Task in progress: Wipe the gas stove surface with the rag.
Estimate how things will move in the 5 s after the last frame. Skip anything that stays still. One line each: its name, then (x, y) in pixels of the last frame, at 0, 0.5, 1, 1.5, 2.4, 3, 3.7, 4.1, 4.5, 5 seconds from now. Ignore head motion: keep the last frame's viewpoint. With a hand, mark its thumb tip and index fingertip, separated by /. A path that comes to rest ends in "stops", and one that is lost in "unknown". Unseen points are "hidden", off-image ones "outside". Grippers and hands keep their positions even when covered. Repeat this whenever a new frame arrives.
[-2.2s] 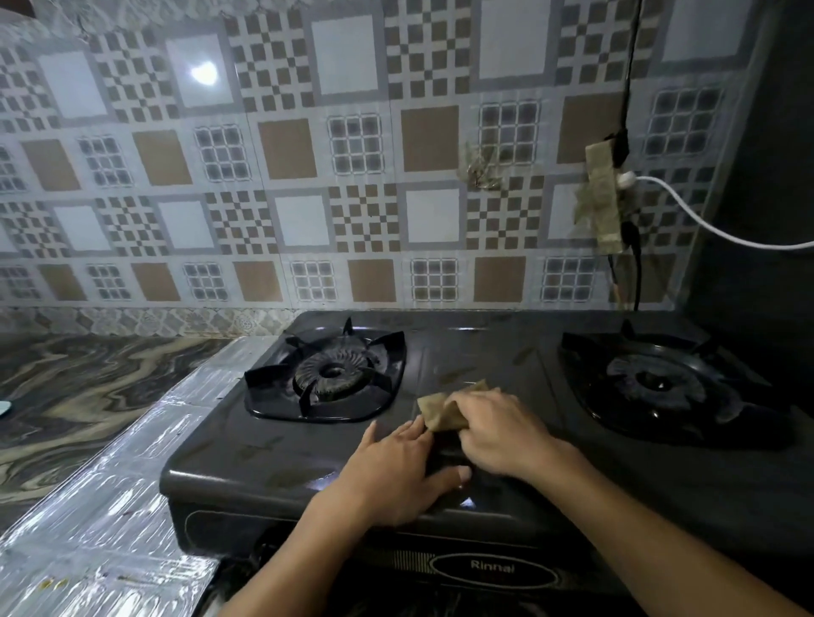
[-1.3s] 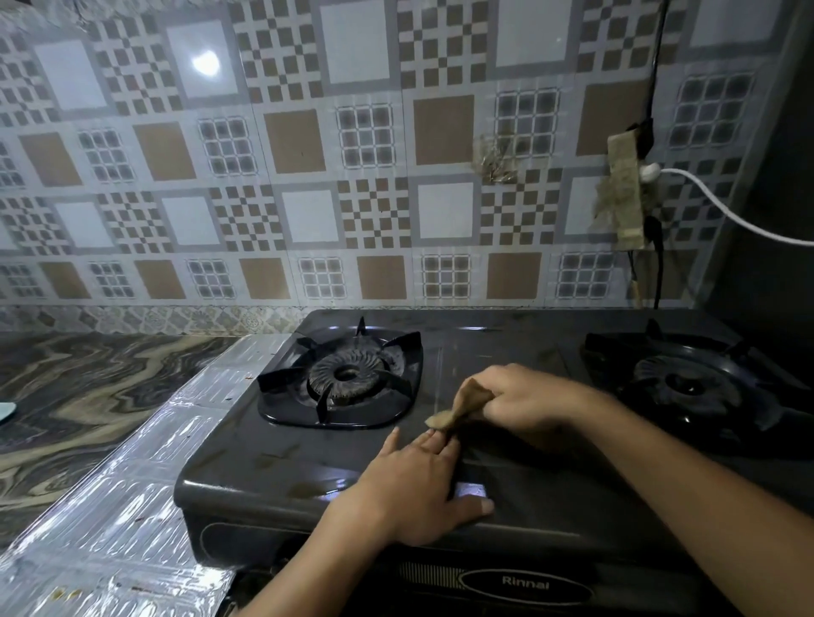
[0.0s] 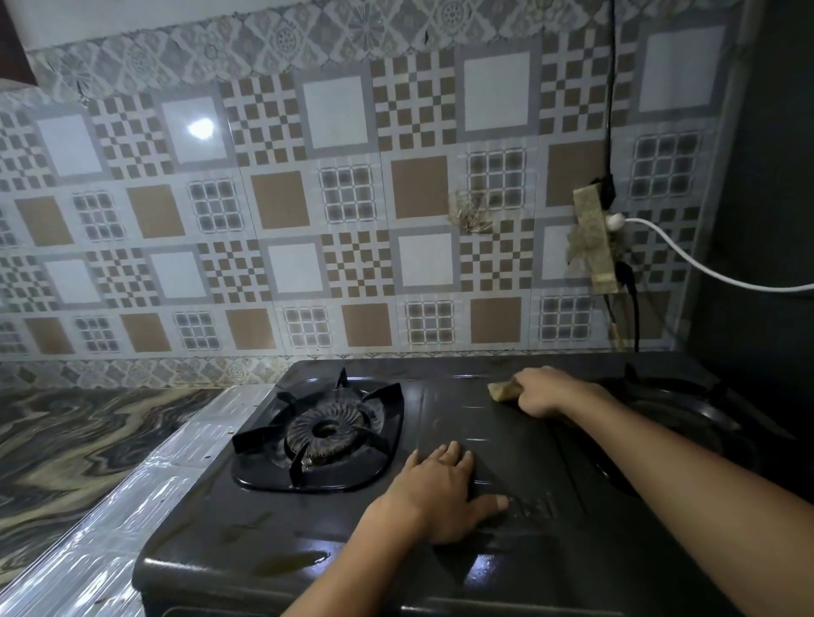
brown rag: (506, 391) (551, 446) (542, 361) (523, 355) (483, 360) (523, 353) (464, 373) (460, 370) (552, 338) (477, 387)
left hand: (503, 495)/(468, 441) (506, 494)/(469, 435) (502, 452)/(466, 411) (506, 455)/(465, 410) (510, 455)/(465, 411) stops
right hand: (526, 399)/(511, 389) (548, 436)/(517, 443) (539, 345)/(528, 347) (530, 359)/(531, 357) (498, 364)/(492, 362) (510, 345)/(505, 348) (451, 369)/(445, 368) (475, 377)/(460, 371) (539, 333)/(533, 334) (482, 384)/(476, 387)

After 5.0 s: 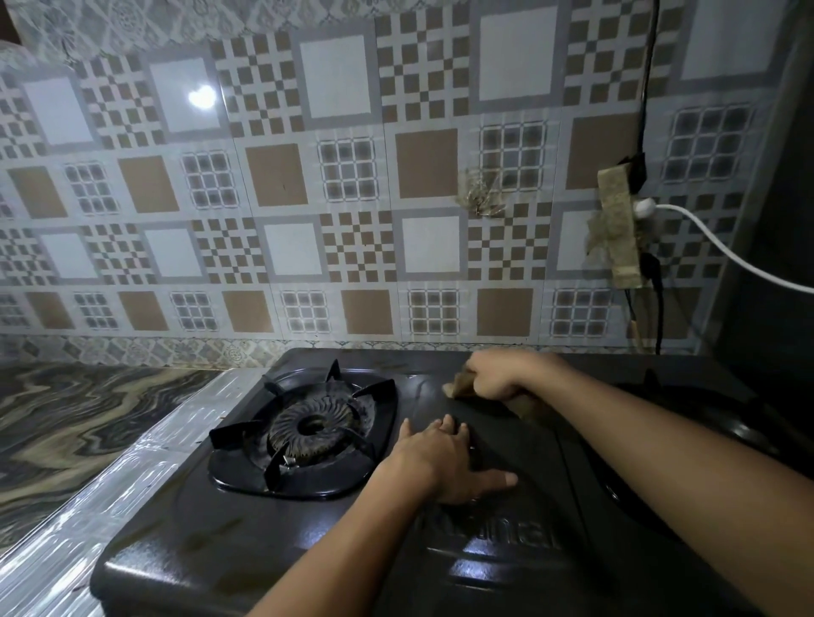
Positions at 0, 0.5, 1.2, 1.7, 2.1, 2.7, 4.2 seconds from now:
brown rag: (477, 388) (492, 390) (375, 517) (399, 550) (365, 557) outside (312, 514)
left hand: (512, 472)/(465, 414) (508, 465)/(462, 418) outside/(404, 567) outside outside/(213, 579) outside/(194, 564) outside/(166, 553)
right hand: (482, 385)/(476, 386) (505, 396)/(498, 385) (389, 538)/(367, 521) (384, 581)/(388, 542) (356, 565)/(346, 558) outside (320, 504)/(302, 478)

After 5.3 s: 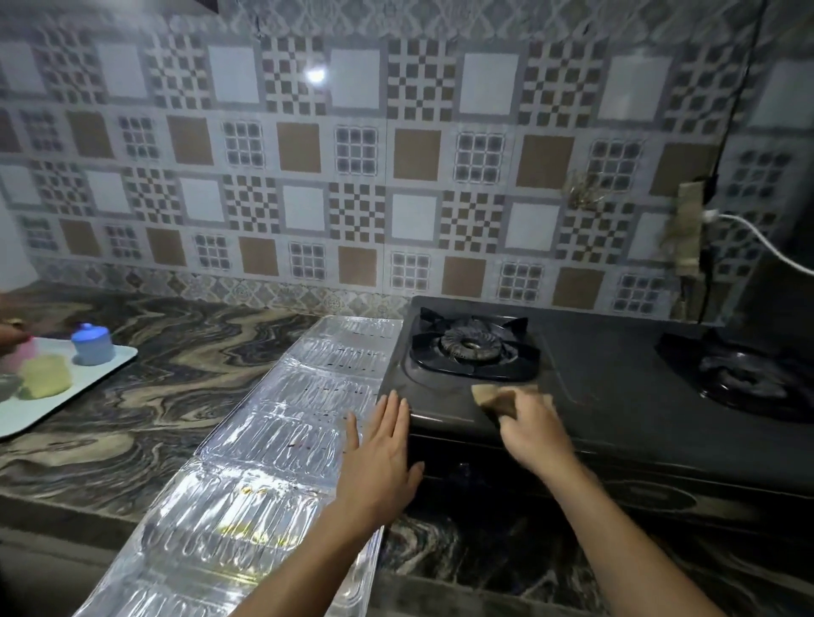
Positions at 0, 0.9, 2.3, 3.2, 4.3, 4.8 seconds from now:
brown rag: (499, 398) (417, 397) (376, 374) (407, 401) (492, 381) (481, 384)
left hand: (422, 452)/(401, 390) (412, 455)/(413, 387) (421, 455)/(388, 383) (390, 416)/(378, 374) (411, 442)/(386, 382) (412, 444)/(386, 382)
right hand: (509, 417)/(496, 390) (432, 421)/(407, 398) (385, 383)/(365, 386) (413, 420)/(387, 395) (514, 395)/(486, 370) (495, 399)/(485, 387)

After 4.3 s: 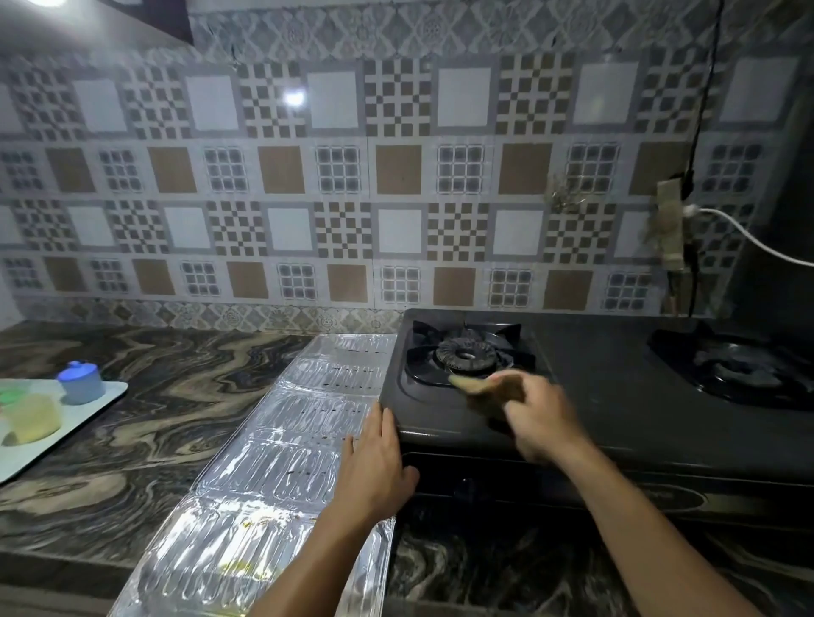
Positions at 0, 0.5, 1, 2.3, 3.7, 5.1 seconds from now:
brown rag: (488, 392) (478, 395) (432, 379) (538, 330) (517, 317) (505, 317)
left hand: (411, 461)/(383, 401) (413, 463)/(382, 401) (411, 463)/(384, 404) (511, 398)/(452, 402) (448, 383)/(404, 370) (453, 386)/(403, 374)
right hand: (512, 405)/(482, 382) (493, 410)/(482, 398) (438, 389)/(416, 385) (556, 336)/(538, 329) (523, 323)/(509, 324) (508, 319)/(502, 319)

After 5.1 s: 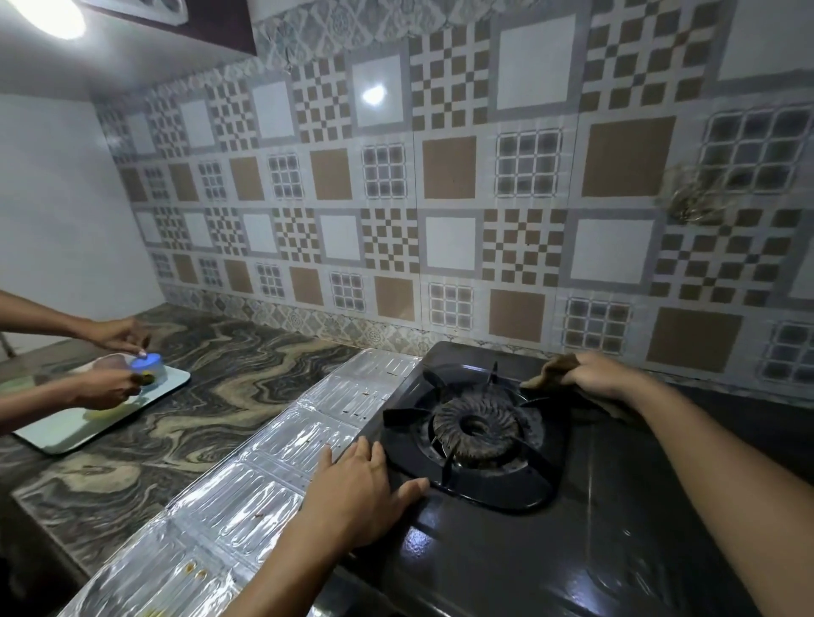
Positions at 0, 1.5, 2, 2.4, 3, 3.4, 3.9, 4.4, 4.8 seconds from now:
brown rag: (557, 377) (513, 349) (526, 337) (533, 366) (514, 355) (460, 332) (490, 343) (468, 360) (420, 357)
left hand: (424, 478)/(379, 439) (421, 436)/(390, 416) (421, 436)/(388, 420) (421, 434)/(388, 417) (418, 439)/(385, 416) (415, 441)/(387, 414) (416, 441)/(389, 413) (414, 443)/(388, 404) (413, 444)/(387, 400)
right hand: (561, 380)/(552, 379) (521, 355)/(521, 352) (524, 329)/(524, 330) (519, 356)/(519, 357) (509, 347)/(512, 352) (476, 337)/(465, 334) (486, 334)/(487, 334) (478, 351)/(472, 360) (432, 350)/(425, 351)

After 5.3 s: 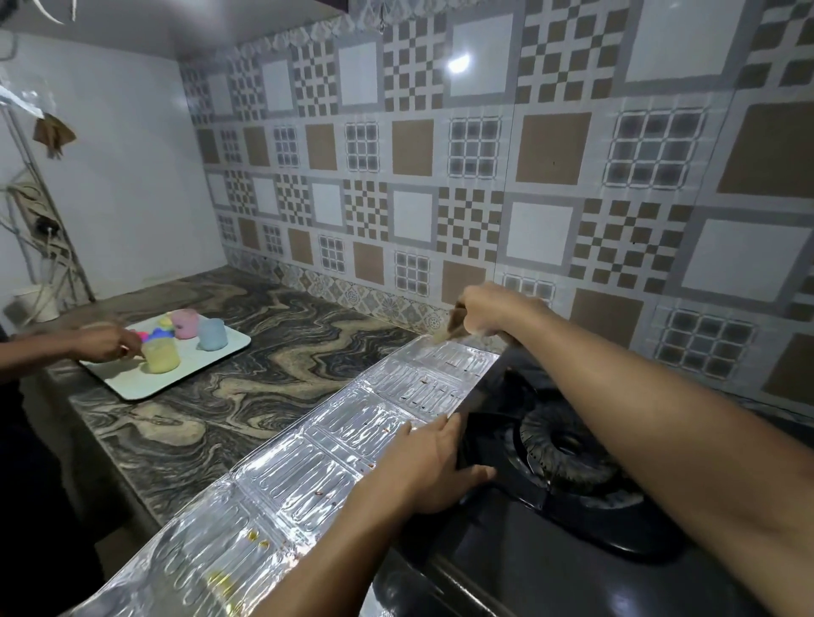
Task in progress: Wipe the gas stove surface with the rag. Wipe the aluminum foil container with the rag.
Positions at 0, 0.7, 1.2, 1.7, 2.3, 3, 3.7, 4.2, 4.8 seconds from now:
brown rag: (454, 326) (456, 376) (433, 407) (467, 386) (530, 581) (540, 575) outside (289, 475) (334, 421)
left hand: (492, 466)/(467, 418) (466, 486)/(432, 464) (467, 508)/(426, 458) (475, 553)/(423, 506) (463, 567)/(425, 486) (464, 573)/(428, 482) outside/(287, 609) (240, 477)/(245, 478) (223, 484)/(241, 470)
right hand: (484, 325)/(466, 327) (464, 353)/(454, 359) (449, 394)/(438, 400) (497, 375)/(468, 366) (554, 594)/(533, 576) outside/(542, 575) outside/(293, 614) (265, 459)/(280, 440) (319, 415)/(330, 406)

